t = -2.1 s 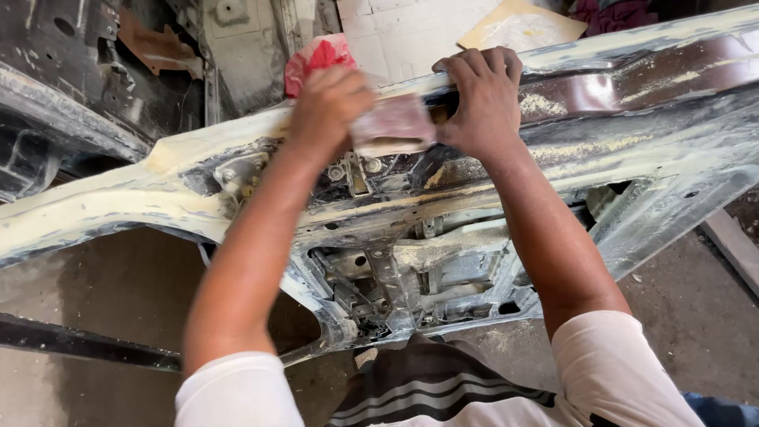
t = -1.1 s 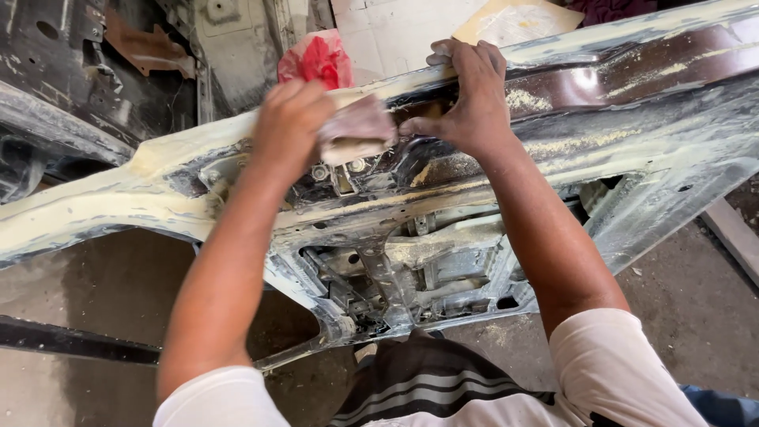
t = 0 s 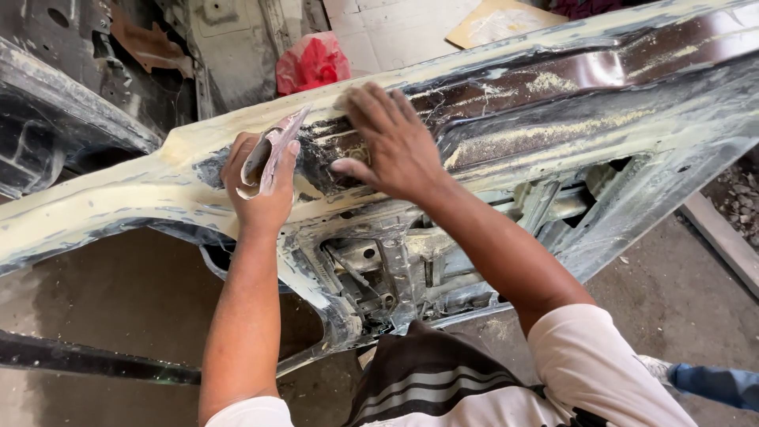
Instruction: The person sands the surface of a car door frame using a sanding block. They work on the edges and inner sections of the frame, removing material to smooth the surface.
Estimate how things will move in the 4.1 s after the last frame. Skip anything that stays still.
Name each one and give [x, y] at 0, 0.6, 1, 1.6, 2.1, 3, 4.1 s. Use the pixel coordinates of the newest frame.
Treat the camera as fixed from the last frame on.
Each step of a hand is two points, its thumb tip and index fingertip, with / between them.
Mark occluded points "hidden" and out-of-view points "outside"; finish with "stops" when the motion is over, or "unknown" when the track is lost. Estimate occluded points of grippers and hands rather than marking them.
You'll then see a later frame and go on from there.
pink sandpaper-wrapped sanding block: [269, 154] [273, 156] [269, 156] [271, 158] [270, 157] [265, 156] [383, 57]
left hand: [294, 143]/[281, 143] [297, 148]/[282, 147] [295, 149]/[282, 138] [302, 152]/[288, 136] [300, 150]/[283, 134] [295, 150]/[277, 131] [265, 111]/[228, 81]
right hand: [334, 168]/[349, 95] [491, 91]/[525, 43] [334, 182]/[338, 119] [431, 148]/[440, 92] [469, 103]/[509, 43] [547, 101]/[568, 52] [385, 70]/[386, 56]

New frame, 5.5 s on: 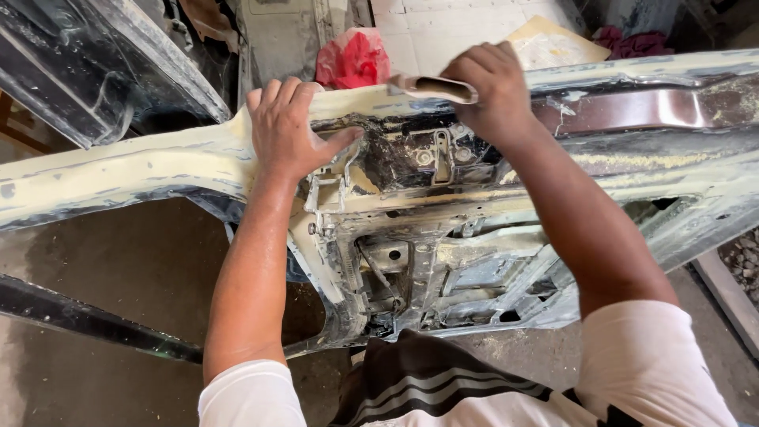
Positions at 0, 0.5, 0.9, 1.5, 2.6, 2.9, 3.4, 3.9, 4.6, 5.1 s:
pink sandpaper-wrapped sanding block: [436, 89] [443, 100] [452, 92] [433, 90] [368, 74] [431, 72] [413, 73] [395, 74] [406, 134] [407, 133]
right hand: [450, 72]/[448, 80] [457, 92]/[456, 88] [449, 89]/[451, 89] [439, 87]/[444, 87] [388, 89]/[387, 70] [436, 86]/[436, 67] [422, 87]/[427, 71] [404, 88]/[407, 71] [418, 117]/[408, 101] [421, 119]/[408, 104]

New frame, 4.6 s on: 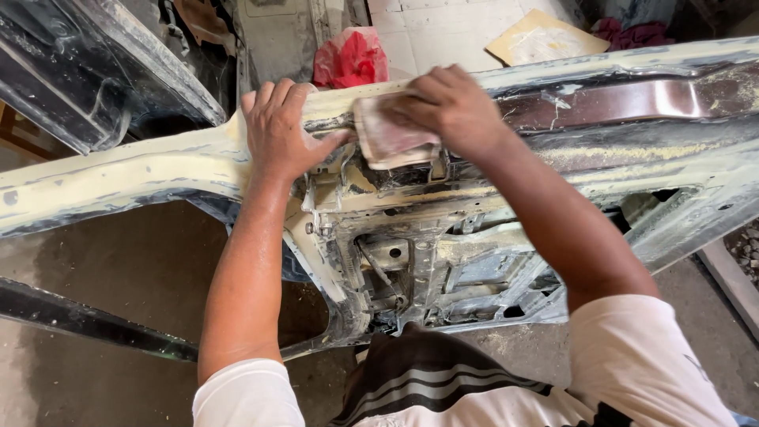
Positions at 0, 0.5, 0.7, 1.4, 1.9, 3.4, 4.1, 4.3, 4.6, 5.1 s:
pink sandpaper-wrapped sanding block: [397, 129] [398, 128] [408, 127] [378, 135] [388, 131] [415, 139] [454, 125] [390, 136] [476, 125] [490, 122]
left hand: [351, 134]/[309, 95] [353, 135]/[309, 93] [358, 138]/[307, 96] [341, 146]/[309, 90] [344, 146]/[314, 87] [368, 167]/[332, 87] [376, 166]/[332, 91] [370, 147]/[331, 91] [375, 165]/[331, 93] [376, 166]/[330, 93]
right hand: [409, 112]/[399, 97] [412, 114]/[399, 100] [420, 112]/[403, 102] [396, 120]/[381, 107] [403, 117]/[391, 104] [427, 116]/[413, 105] [471, 103]/[460, 96] [407, 121]/[392, 109] [487, 102]/[471, 96] [497, 104]/[490, 92]

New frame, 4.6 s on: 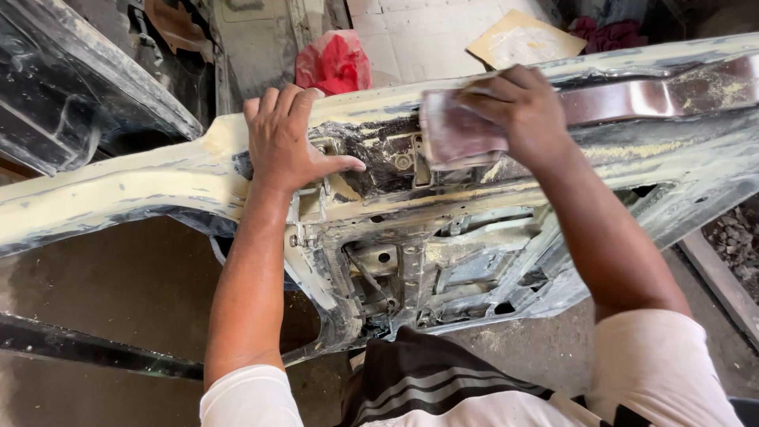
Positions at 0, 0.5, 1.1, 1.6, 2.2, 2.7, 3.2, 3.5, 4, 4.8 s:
pink sandpaper-wrapped sanding block: [463, 127] [477, 124] [449, 125] [462, 130] [436, 131] [459, 137] [262, 170] [292, 185] [294, 186] [308, 175]
left hand: [363, 169]/[316, 97] [363, 170]/[315, 97] [364, 171]/[315, 99] [364, 172]/[317, 97] [363, 171]/[314, 99] [377, 195]/[360, 104] [275, 174]/[263, 156] [297, 191]/[295, 182] [301, 197]/[296, 180] [318, 186]/[307, 176]
right hand: [473, 104]/[457, 98] [483, 106]/[476, 94] [460, 107]/[454, 93] [479, 107]/[463, 100] [449, 108]/[435, 100] [470, 118]/[472, 112] [304, 194]/[315, 117] [347, 182]/[364, 115] [309, 192]/[335, 143] [431, 180]/[453, 115]

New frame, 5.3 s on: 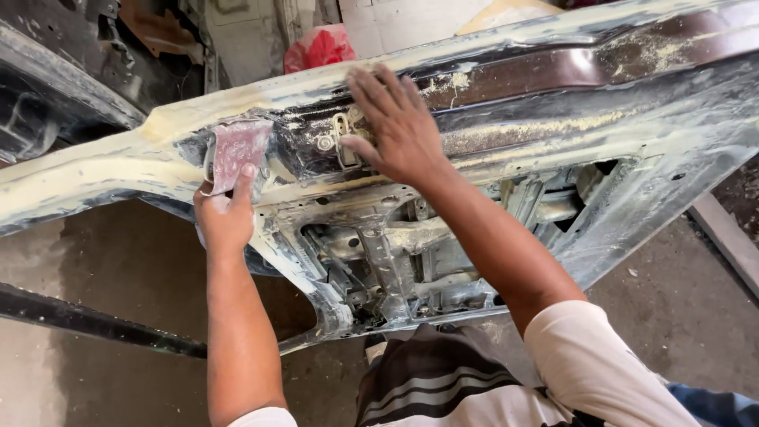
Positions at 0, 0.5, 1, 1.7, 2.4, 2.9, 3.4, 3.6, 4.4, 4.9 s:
pink sandpaper-wrapped sanding block: [238, 157] [235, 146] [253, 150] [343, 128] [413, 83] [449, 71] [440, 90] [501, 74] [516, 68] [514, 72]
left hand: [248, 167]/[245, 168] [247, 157]/[243, 144] [266, 158]/[253, 135] [341, 131]/[333, 115] [415, 82]/[401, 68] [437, 80]/[442, 54] [416, 72]/[428, 68] [464, 68]/[484, 51] [469, 75]/[489, 52] [470, 61]/[489, 50]
right hand: [340, 143]/[351, 78] [346, 163]/[351, 106] [470, 117]/[499, 64] [492, 88]/[514, 52] [561, 17]/outside [547, 23]/[551, 12] [552, 20]/[548, 11] [556, 19]/[550, 10] [553, 22]/[548, 13] [560, 21]/[553, 8]

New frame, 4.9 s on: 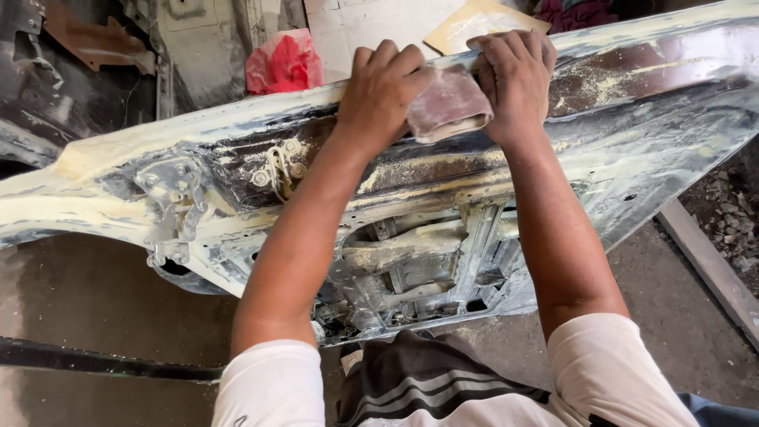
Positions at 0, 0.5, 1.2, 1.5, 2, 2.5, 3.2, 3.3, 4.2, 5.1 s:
pink sandpaper-wrapped sanding block: [448, 103] [456, 106] [431, 100] [253, 84] [204, 98] [230, 95] [327, 60] [333, 58] [342, 91] [346, 121]
left hand: [405, 92]/[422, 82] [426, 92]/[435, 81] [407, 117]/[418, 90] [271, 79]/[266, 73] [220, 93]/[218, 85] [241, 111]/[237, 89] [322, 87]/[307, 82] [325, 85]/[313, 82] [310, 84]/[310, 89] [313, 98]/[324, 99]
right hand: [484, 59]/[476, 46] [485, 63]/[476, 52] [486, 70]/[479, 53] [327, 150]/[326, 100] [336, 129]/[348, 87] [372, 84]/[399, 43] [320, 117]/[360, 79] [326, 118]/[367, 80] [344, 115]/[383, 74] [354, 100]/[380, 72]

